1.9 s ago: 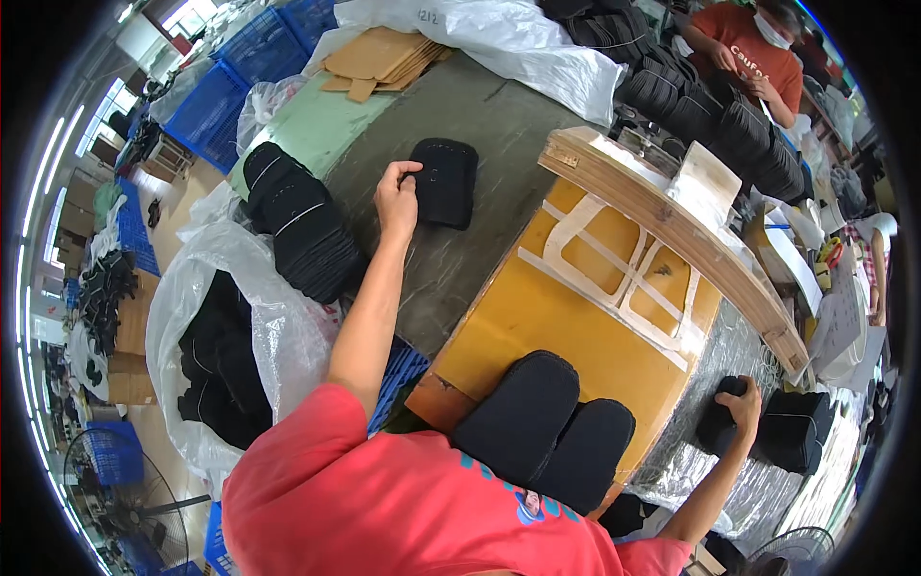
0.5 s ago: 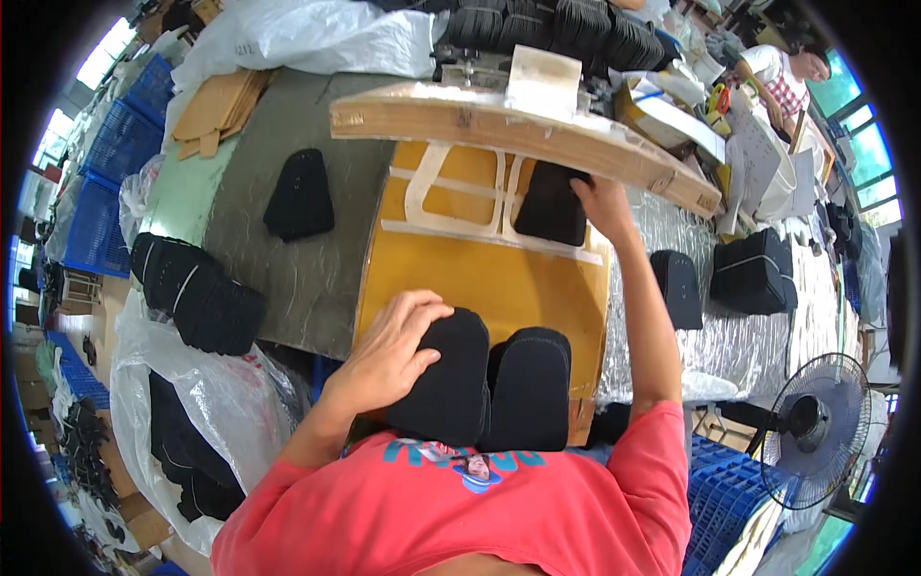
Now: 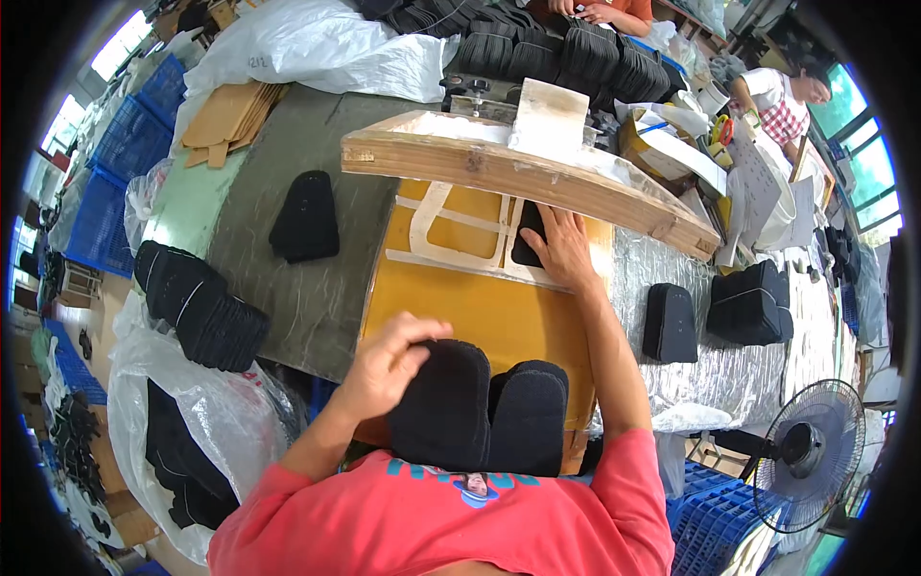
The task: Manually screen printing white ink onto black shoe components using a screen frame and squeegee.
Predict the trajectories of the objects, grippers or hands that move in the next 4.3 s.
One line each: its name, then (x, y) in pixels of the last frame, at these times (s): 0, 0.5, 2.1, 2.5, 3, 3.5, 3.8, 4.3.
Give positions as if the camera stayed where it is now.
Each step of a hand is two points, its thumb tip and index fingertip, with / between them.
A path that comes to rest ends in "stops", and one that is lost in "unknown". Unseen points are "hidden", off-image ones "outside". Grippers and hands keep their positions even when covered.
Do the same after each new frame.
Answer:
wooden screen printing frame: (535, 166) (535, 166) (507, 220) (498, 218) (498, 218) (522, 174) (531, 166) (531, 166)
wooden squeegee: (550, 120) (550, 120) (550, 120) (533, 249) (511, 213) (549, 118) stops
black fabric shoe piece: (535, 235) (541, 235) (541, 235) (541, 235) (541, 235) (541, 235) (545, 240) (657, 286)
black fabric shoe piece: (439, 399) (459, 220) hidden hidden hidden (468, 226) stops
left hand: (420, 354)/(436, 329) (451, 181)/(454, 167) (391, 271)/(395, 262) (391, 276)/(392, 267) (389, 277)/(389, 267) (354, 165)/(365, 141) (352, 163)/(367, 147) (439, 207)/(441, 194)
right hand: (525, 231)/(539, 196) (500, 250)/(538, 192) (610, 167)/(616, 144) (572, 250)/(567, 242) (536, 214)/(531, 206) (655, 287)/(634, 279) (572, 231)/(578, 223) (676, 276)/(683, 260)

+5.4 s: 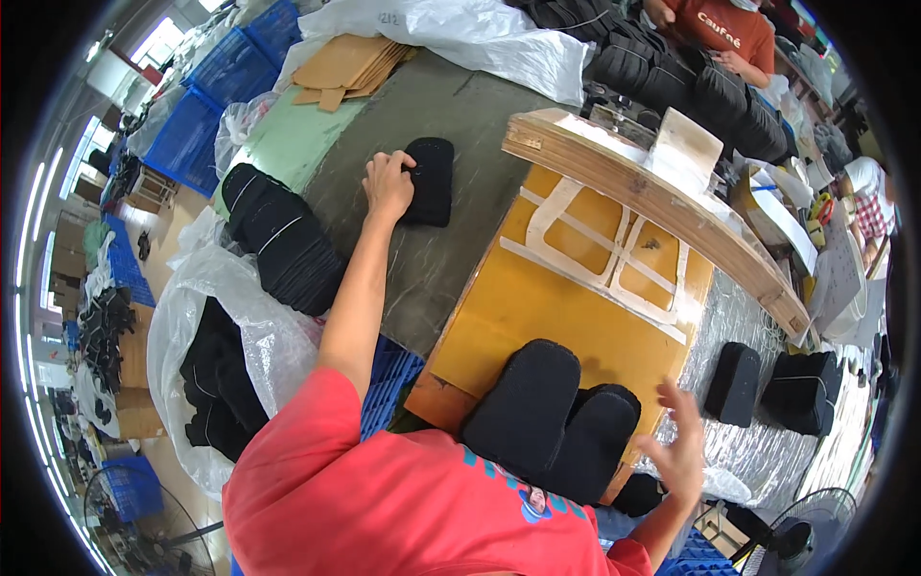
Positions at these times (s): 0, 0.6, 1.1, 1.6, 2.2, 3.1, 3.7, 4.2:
wooden screen printing frame: (662, 199) (662, 199) (662, 199) (662, 199) (662, 199) (662, 199) (635, 240) (622, 235)
wooden squeegee: (684, 151) (684, 151) (684, 151) (684, 151) (684, 151) (684, 151) (684, 151) (661, 206)
black fabric shoe piece: (593, 441) (588, 441) (624, 384) (641, 268) (636, 261) (643, 264) hidden hidden
black fabric shoe piece: (524, 408) (524, 408) (524, 408) (521, 405) (575, 233) (581, 230) hidden hidden
left hand: (405, 176)/(409, 163) (446, 161)/(442, 143) (509, 370)/(533, 329) (513, 383)/(538, 368) (572, 196)/(578, 179) (571, 190)/(572, 164) (485, 231)/(516, 226) (511, 264)/(514, 257)
right hand: (629, 439)/(665, 386) (600, 444)/(623, 404) (655, 362)/(662, 350) (633, 257)/(656, 229) (618, 256)/(650, 221) (650, 256)/(662, 242) (746, 291)/(752, 279) (670, 218)/(674, 201)

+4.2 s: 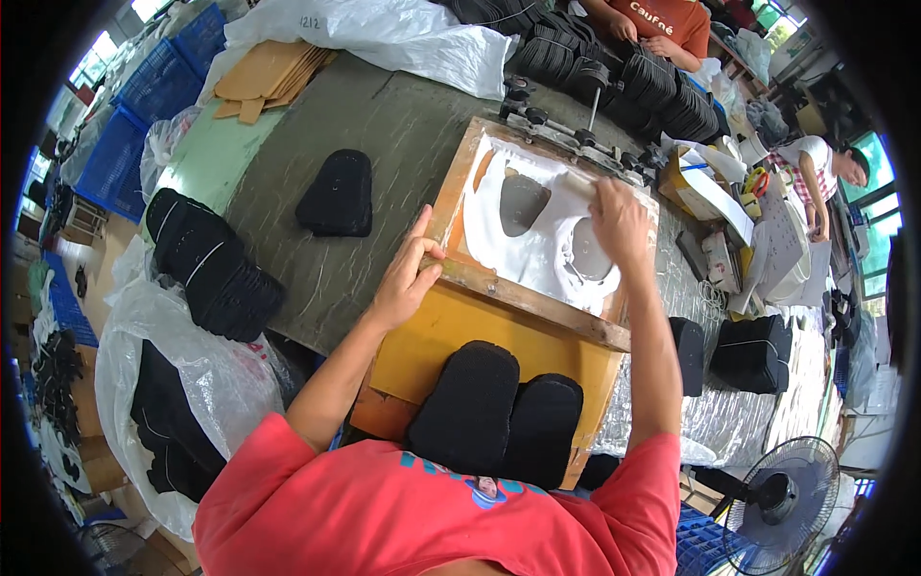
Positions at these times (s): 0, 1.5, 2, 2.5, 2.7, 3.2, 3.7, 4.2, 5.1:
wooden screen printing frame: (544, 228) (572, 183) (572, 183) (564, 222) (531, 229) (535, 227) (547, 231) (542, 232) (582, 189)
wooden squeegee: (583, 194) (628, 163) (628, 163) (628, 163) (628, 163) (534, 201) (599, 209) (600, 196) (621, 155)
left hand: (434, 267)/(436, 260) (517, 226)/(516, 202) (470, 188)/(473, 175) (414, 227)/(442, 210) (418, 276)/(418, 268) (427, 275)/(425, 265) (431, 274)/(432, 266) (425, 275)/(426, 264) (471, 214)/(470, 202)
right hand: (593, 204)/(596, 187) (570, 249)/(586, 227) (567, 254)/(587, 229) (690, 275)/(695, 265) (653, 204)/(666, 183) (554, 209)/(555, 196) (622, 212)/(615, 204) (621, 211)/(619, 192) (594, 239)/(608, 222)

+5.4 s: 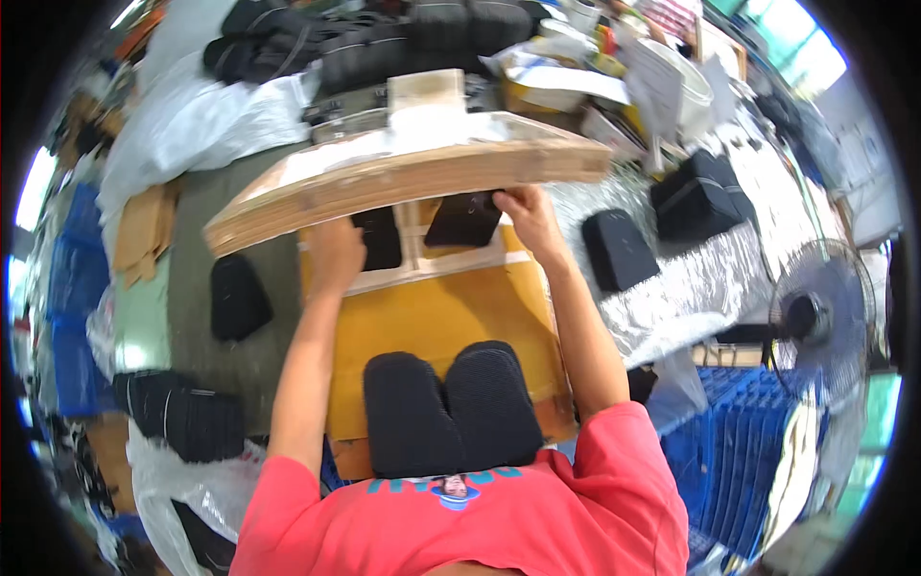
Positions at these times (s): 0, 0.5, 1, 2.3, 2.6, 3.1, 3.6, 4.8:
black fabric shoe piece: (463, 219) (620, 249) stops
black fabric shoe piece: (374, 239) (379, 236) (302, 252) (248, 286) (247, 288) (239, 295) stops
black fabric shoe piece: (492, 403) (492, 403) (492, 403) (492, 403) (493, 401) (485, 285) (449, 227) (450, 222)
black fabric shoe piece: (409, 415) (409, 415) (409, 415) (409, 415) (409, 415) (409, 415) (407, 417) (381, 383)
left hand: (357, 235)/(349, 215) (353, 228)/(348, 211) (272, 244)/(262, 229) (253, 265)/(226, 242) (255, 269)/(238, 246) (252, 272)/(237, 246) (393, 405)/(388, 358) (355, 366)/(343, 332)
right hand: (499, 201)/(501, 184) (643, 235)/(640, 216) (618, 271)/(655, 230) (506, 400)/(496, 349) (503, 401)/(498, 370) (497, 258)/(505, 246) (432, 219)/(440, 189) (428, 246)/(449, 182)

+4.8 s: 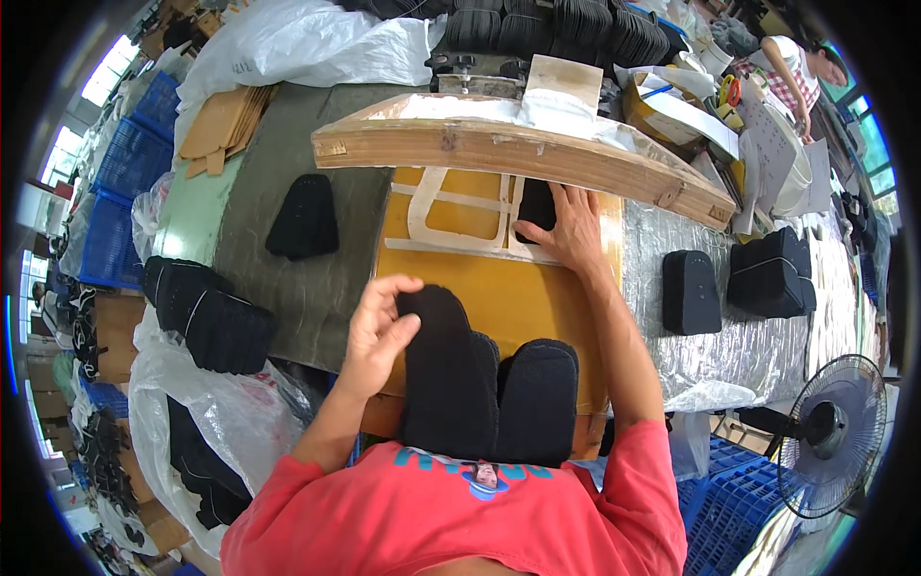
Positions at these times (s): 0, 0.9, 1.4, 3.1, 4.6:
wooden screen printing frame: (525, 140) (525, 140) (525, 140) (478, 188) (502, 195)
wooden squeegee: (561, 94) (561, 94) (561, 94) (561, 94) (549, 222)
black fabric shoe piece: (439, 350) (474, 207) (470, 207) hidden hidden
left hand: (416, 325)/(415, 287) (499, 206)/(488, 162) (496, 203)/(495, 163) (343, 233)/(372, 217) (391, 259)/(392, 252)
right hand: (515, 228)/(552, 173) (521, 223)/(546, 176) (536, 208)/(548, 177) (675, 162)/(672, 146) (575, 228)/(565, 211)

